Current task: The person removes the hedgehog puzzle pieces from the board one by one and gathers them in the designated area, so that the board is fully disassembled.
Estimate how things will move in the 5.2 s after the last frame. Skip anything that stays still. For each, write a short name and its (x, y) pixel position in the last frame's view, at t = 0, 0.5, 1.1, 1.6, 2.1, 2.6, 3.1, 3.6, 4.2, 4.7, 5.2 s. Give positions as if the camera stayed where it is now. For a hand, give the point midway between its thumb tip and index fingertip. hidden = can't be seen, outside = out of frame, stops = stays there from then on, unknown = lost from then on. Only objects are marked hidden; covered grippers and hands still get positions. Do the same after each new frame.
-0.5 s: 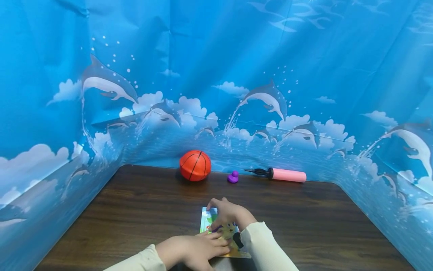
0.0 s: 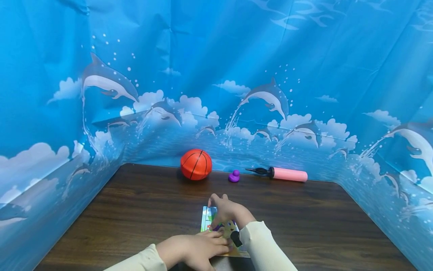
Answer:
puzzle piece with blue sky and green leaf: (211, 214) (212, 213) (231, 206) (269, 213) (265, 215) stops
puzzle piece with green leaf and purple spikes: (224, 215) (224, 215) (224, 215) (224, 215) (224, 215) (224, 215) (223, 214) (223, 213) (256, 204) (291, 215) (286, 216)
right hand: (205, 218) (207, 216) (228, 201) (267, 208) (260, 206) (216, 217) (215, 220) (215, 217) (251, 199) (286, 211) (282, 206)

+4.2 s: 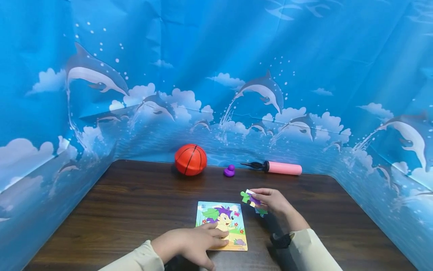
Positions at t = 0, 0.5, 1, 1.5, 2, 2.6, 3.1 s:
puzzle piece with green leaf and purple spikes: (251, 199) (286, 209) (281, 210) stops
puzzle piece with cloud and pink butterfly: (234, 210) (234, 210) (234, 210) (234, 210) (234, 210) (235, 209) (247, 202)
right hand: (246, 194) (281, 206) (277, 200) (237, 205) (226, 215) (226, 212) (247, 200)

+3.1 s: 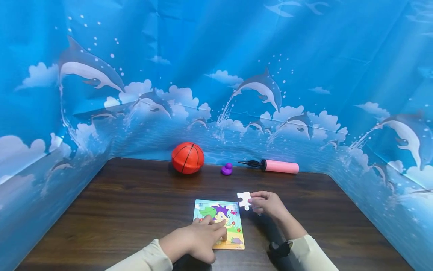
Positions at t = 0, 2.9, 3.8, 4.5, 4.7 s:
puzzle piece with cloud and pink butterfly: (244, 200) (298, 211) stops
puzzle piece with red flowers and purple spikes: (200, 218) (206, 221) (230, 215) (262, 226) (262, 226)
right hand: (245, 198) (205, 221) (225, 208) (260, 222) (262, 220)

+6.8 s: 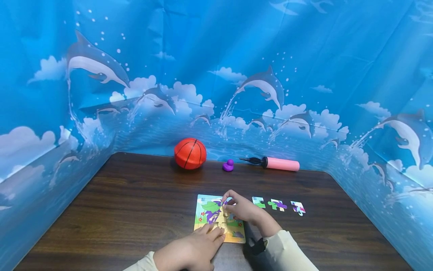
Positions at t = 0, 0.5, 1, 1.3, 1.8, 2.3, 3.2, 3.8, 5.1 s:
puzzle piece with cream hedgehog body: (223, 214) (230, 215) (286, 221) (290, 223) (283, 222) stops
puzzle piece with hedgehog snout and flower: (235, 218) (235, 218) (235, 218) (235, 218) (235, 218) (235, 218) (234, 216) (236, 215) (237, 206)
right hand: (218, 206) (228, 204) (280, 214) (286, 216) (283, 214) (231, 219) (224, 218) (231, 211) (237, 208)

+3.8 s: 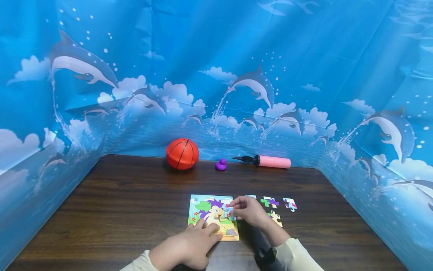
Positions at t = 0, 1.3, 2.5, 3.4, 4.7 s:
puzzle piece with hedgehog snout and flower: (229, 214) (230, 205) (296, 220) stops
yellow puzzle piece with red mushroom: (194, 227) (194, 227) (194, 227) (194, 227) (203, 223)
left hand: (210, 250) (216, 252) (218, 252) (199, 257) (203, 268)
right hand: (224, 210) (230, 206) (299, 220) (204, 219) (201, 214)

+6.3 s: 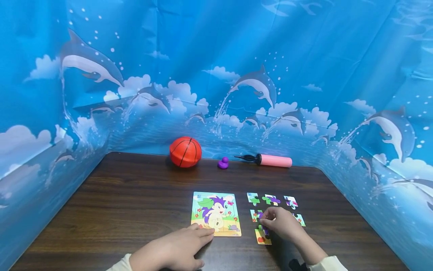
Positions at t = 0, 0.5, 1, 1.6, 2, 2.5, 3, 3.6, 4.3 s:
puzzle piece with hedgehog feet: (216, 227) (216, 227) (217, 227) (218, 226) (222, 224) (278, 231) (283, 239) (286, 241) (286, 241)
right hand: (255, 223) (213, 221) (211, 227) (210, 219) (220, 216) (273, 225) (281, 232) (245, 222) (224, 224)

